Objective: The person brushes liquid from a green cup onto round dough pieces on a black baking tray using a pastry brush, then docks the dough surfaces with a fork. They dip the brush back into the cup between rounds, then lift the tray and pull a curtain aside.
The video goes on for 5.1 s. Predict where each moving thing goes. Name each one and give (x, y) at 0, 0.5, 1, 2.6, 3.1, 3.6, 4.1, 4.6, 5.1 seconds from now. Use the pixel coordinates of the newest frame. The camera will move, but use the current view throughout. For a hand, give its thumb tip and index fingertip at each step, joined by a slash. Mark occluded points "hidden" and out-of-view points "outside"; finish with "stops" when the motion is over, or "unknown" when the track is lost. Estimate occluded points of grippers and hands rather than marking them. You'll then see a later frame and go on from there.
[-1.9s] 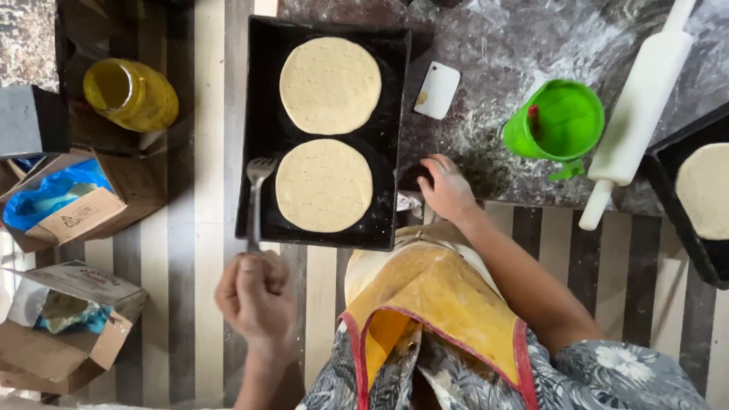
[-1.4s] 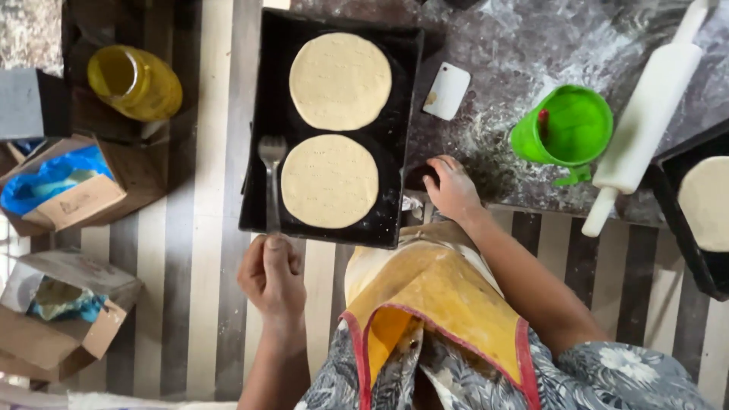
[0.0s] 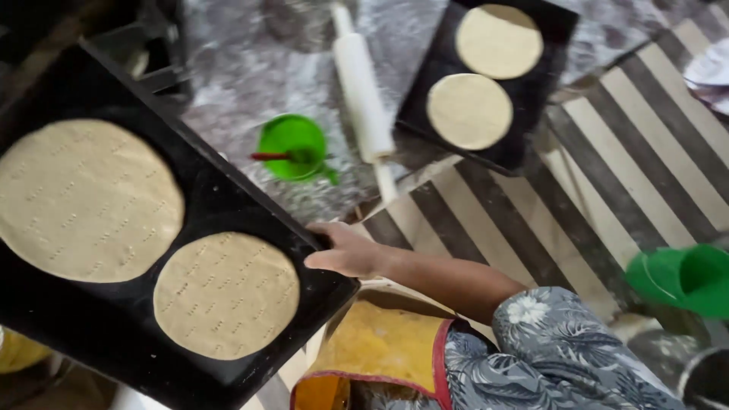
black baking tray with two dough rounds: (154, 233) (474, 64) (502, 63) hidden hidden hidden hidden (507, 58) (507, 58)
black baking tray with two dough rounds: hidden (201, 310) (201, 310) (201, 310) (196, 295) (148, 327) (107, 399) (165, 305) (162, 262)
green plastic cup: (293, 148) (293, 148) (293, 148) (293, 148) (293, 148) (293, 148) (293, 148) (293, 148) (310, 133)
right hand: (310, 262)/(297, 242) (523, 154)/(516, 146) (555, 116)/(549, 121) unknown

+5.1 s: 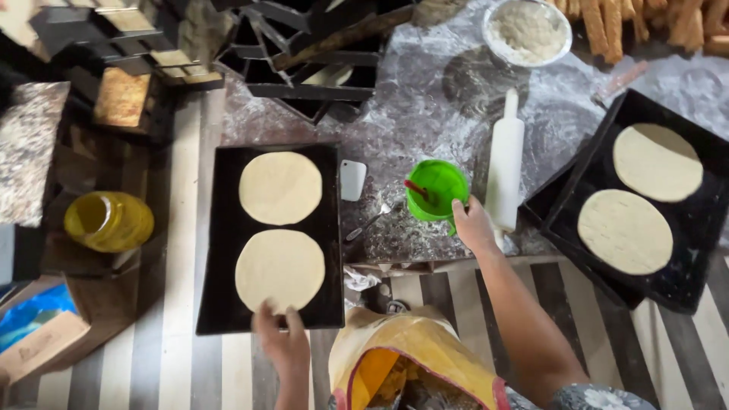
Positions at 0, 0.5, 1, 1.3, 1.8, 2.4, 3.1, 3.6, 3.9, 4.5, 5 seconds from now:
red-handled pastry brush: (418, 190) (436, 194) (347, 229) (235, 211) (269, 173) (219, 185) (296, 174) (403, 198) (283, 193) (290, 227) (304, 221)
left hand: (294, 304)/(272, 300) (442, 192)/(436, 187) (340, 233)/(338, 222) (242, 218)/(239, 210) (268, 179)/(268, 170) (232, 187)/(231, 178) (287, 187)/(287, 177) (402, 201)/(408, 195) (271, 197)/(274, 191) (277, 233)/(279, 225) (294, 224)/(293, 214)
right hand: (455, 200)/(463, 191) (452, 210)/(459, 201) (448, 197)/(451, 197) (480, 213)/(466, 207) (452, 230)/(451, 224) (451, 228)/(449, 223) (457, 207)/(458, 197) (444, 201)/(453, 187) (453, 197)/(458, 188) (444, 241)/(453, 228) (442, 241)/(451, 227)

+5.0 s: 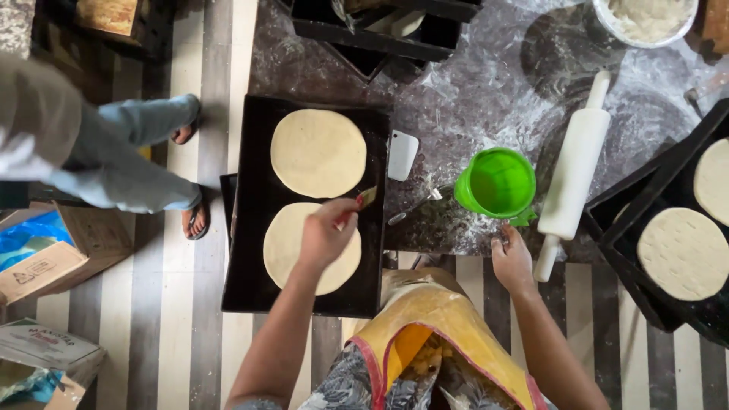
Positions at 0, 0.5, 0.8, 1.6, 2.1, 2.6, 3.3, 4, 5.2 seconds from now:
red-handled pastry brush: (355, 205) (352, 196) (263, 126) (344, 223) (355, 234) (367, 245) (344, 250) (241, 244) (339, 323)
left hand: (347, 211)/(349, 200) (346, 201)/(348, 191) (281, 141)/(280, 129) (339, 231)/(341, 221) (510, 203)/(516, 197) (358, 260)/(356, 251) (333, 260)/(334, 250) (258, 261)/(260, 252) (322, 324)/(325, 307)
right hand: (496, 240)/(506, 225) (496, 239)/(507, 224) (496, 241)/(508, 226) (503, 236)/(504, 222) (521, 209)/(522, 195) (520, 211)/(521, 196) (532, 233)/(530, 215) (503, 266)/(505, 248) (486, 282)/(485, 271)

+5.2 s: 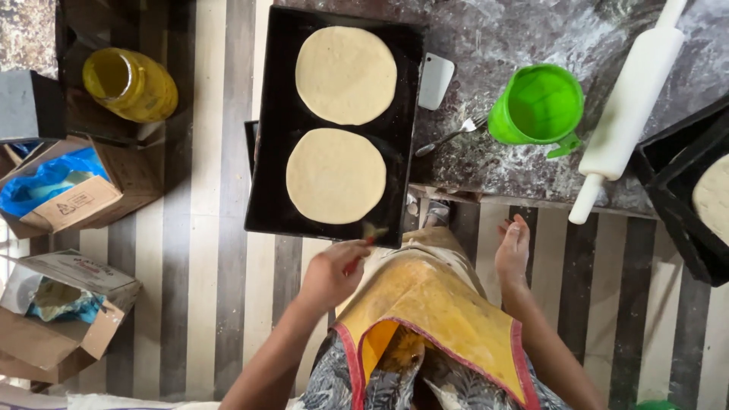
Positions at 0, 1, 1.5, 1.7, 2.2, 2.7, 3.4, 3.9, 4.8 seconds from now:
red-handled pastry brush: (362, 245) (379, 219) (545, 120) (450, 134) (366, 211) (378, 172) (313, 214) (359, 212) (519, 118)
left hand: (345, 245)/(348, 228) (384, 233)/(386, 221) (562, 134)/(556, 123) (457, 144)/(456, 134) (363, 223)/(363, 213) (361, 195)/(368, 190) (307, 220)/(311, 212) (366, 227)/(368, 216) (538, 129)/(531, 116)
right hand: (516, 224)/(515, 214) (582, 164)/(590, 149) (561, 135)/(575, 115) (562, 132)/(577, 112) (561, 132)/(576, 116) (560, 182)/(587, 170) (560, 202)/(578, 192) (597, 178)/(605, 160) (594, 151)/(601, 128)

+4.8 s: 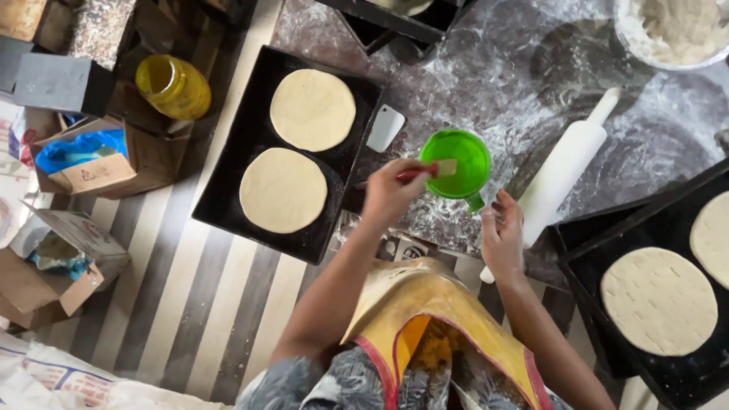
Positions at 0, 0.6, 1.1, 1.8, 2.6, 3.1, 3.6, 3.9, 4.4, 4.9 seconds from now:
metal fork: hidden hidden (401, 178) (352, 180) (277, 182) (222, 148) (207, 167) (194, 166) (222, 225) (237, 198)
left hand: (421, 179)/(420, 168) (377, 190)/(378, 185) (385, 176)/(386, 177) (372, 213)/(371, 209) (256, 195)/(264, 199) (212, 163)/(219, 172) (194, 196)/(204, 204) (188, 198)/(198, 211) (215, 234)/(219, 246) (224, 233)/(229, 248)
right hand: (487, 212)/(499, 194) (471, 237)/(485, 220) (407, 238)/(421, 225) (402, 210)/(392, 211) (342, 203)/(326, 209) (373, 229)/(366, 227) (373, 227)/(366, 225) (374, 229)/(368, 228) (375, 233)/(369, 230) (381, 240)/(375, 237)

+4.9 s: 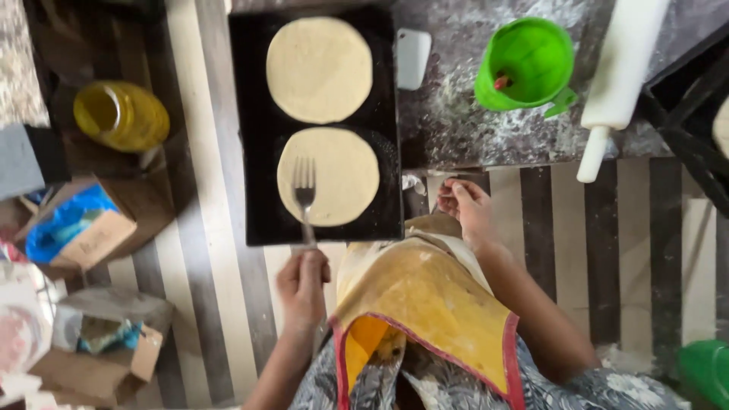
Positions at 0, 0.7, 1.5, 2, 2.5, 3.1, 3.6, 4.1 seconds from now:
metal fork: (305, 207) (353, 204) (323, 135) (299, 161) (295, 206) (320, 216) (319, 166) (313, 204)
left hand: (312, 251)/(324, 264) (344, 220)/(351, 242) (317, 183)/(330, 207) (290, 185)/(301, 208) (292, 227)/(302, 250) (320, 241)/(327, 262) (313, 206)/(323, 226) (310, 220)/(317, 241)

